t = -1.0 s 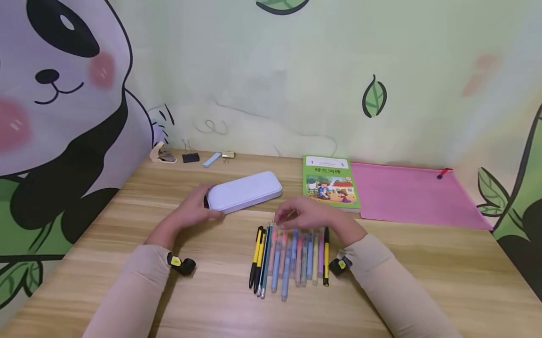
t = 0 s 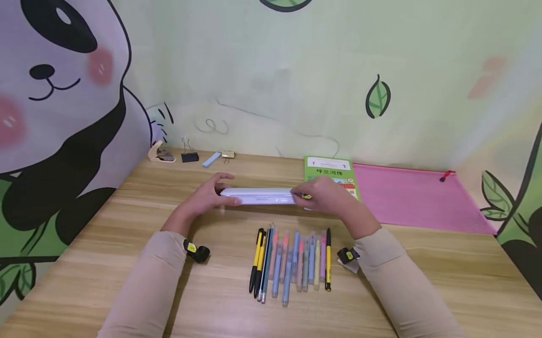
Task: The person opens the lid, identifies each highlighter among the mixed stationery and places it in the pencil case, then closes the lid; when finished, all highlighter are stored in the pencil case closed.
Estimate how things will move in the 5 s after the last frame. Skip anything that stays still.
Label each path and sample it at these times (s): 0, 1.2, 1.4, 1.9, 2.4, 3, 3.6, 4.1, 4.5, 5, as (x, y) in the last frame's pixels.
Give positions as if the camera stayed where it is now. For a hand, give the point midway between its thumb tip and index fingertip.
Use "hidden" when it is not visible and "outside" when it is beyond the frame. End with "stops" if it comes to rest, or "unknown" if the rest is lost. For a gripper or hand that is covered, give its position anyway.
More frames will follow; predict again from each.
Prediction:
lavender pencil case: (257, 196) (260, 200) (265, 197) (264, 195) (264, 195) (264, 193) (264, 184) stops
left hand: (237, 187) (237, 189) (239, 190) (237, 193) (234, 201) (235, 197) (238, 191) stops
right hand: (288, 195) (288, 193) (291, 186) (299, 180) (281, 220) (289, 191) (272, 232) (276, 234) (280, 235) (282, 233)

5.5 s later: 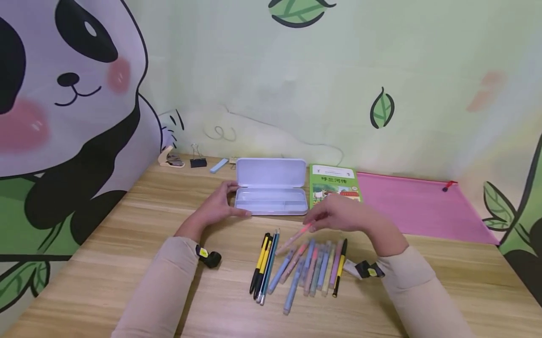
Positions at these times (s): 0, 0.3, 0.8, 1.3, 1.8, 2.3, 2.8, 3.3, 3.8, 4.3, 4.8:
pink highlighter: (294, 238) (275, 198) (260, 204) (258, 208) stops
blue highlighter: (280, 271) (280, 271) (280, 271) (280, 271) (280, 271) (280, 271) (279, 271) (282, 268) (282, 268) (283, 266) (290, 249)
right hand: (300, 221) (286, 192) (271, 201) (271, 202) (270, 202) (283, 241) (284, 242) (285, 242) (286, 243) (287, 242) (296, 224)

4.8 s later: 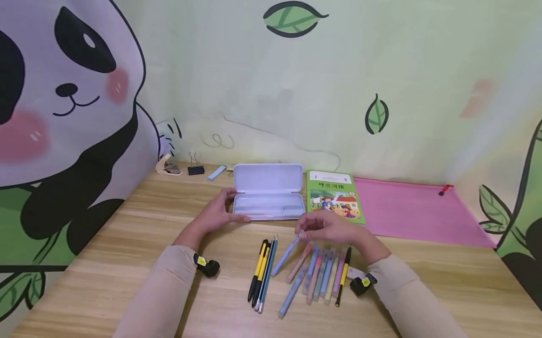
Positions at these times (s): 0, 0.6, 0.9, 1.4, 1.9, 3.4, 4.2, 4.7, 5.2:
blue highlighter: (287, 254) (284, 206) (265, 193) (256, 199) (254, 208) stops
pink highlighter: (300, 262) (300, 262) (300, 262) (300, 262) (300, 262) (300, 262) (295, 257) (295, 255) (294, 245)
right hand: (294, 229) (299, 200) (282, 189) (271, 196) (269, 203) (271, 201) (298, 241) (299, 239) (299, 226)

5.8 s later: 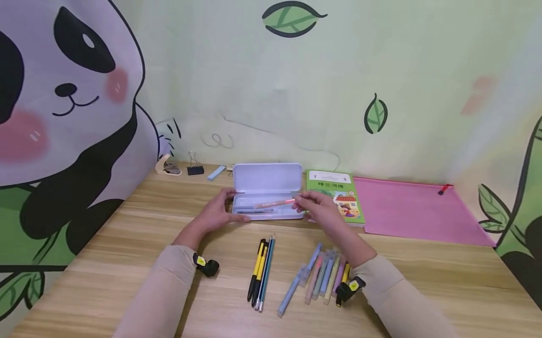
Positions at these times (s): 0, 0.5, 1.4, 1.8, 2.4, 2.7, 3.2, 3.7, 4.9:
pink highlighter: (276, 203) (255, 192) (260, 198) stops
right hand: (289, 196) (267, 187) (272, 193) (273, 194) (272, 195) (274, 193) (259, 211) (294, 256) (292, 261)

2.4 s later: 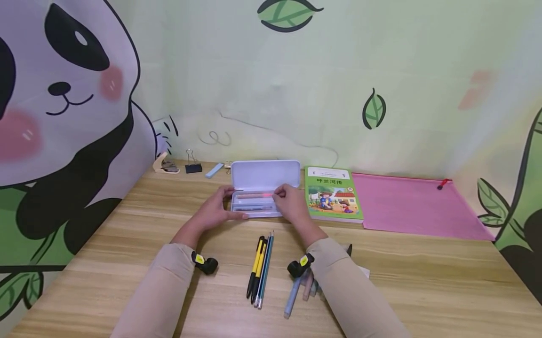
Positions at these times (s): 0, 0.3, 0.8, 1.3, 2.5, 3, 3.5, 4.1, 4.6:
blue highlighter: (294, 294) (294, 294) (294, 294) (294, 294) (280, 285) (281, 278) (284, 263) (290, 241) (271, 188)
right hand: (271, 193) (272, 191) (257, 209) (293, 253) (290, 258) (291, 251) (293, 235) (299, 215) (281, 182)

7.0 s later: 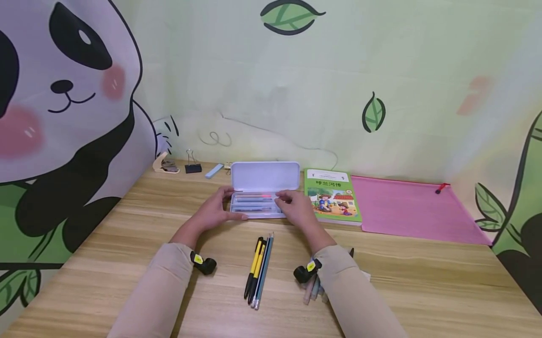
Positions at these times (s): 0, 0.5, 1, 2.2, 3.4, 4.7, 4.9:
blue highlighter: (311, 267) (311, 267) (311, 267) (295, 247) (299, 208) (259, 201) (259, 201)
right hand: (273, 195) (271, 188) (292, 229) (305, 238) (309, 201) (274, 194) (274, 195)

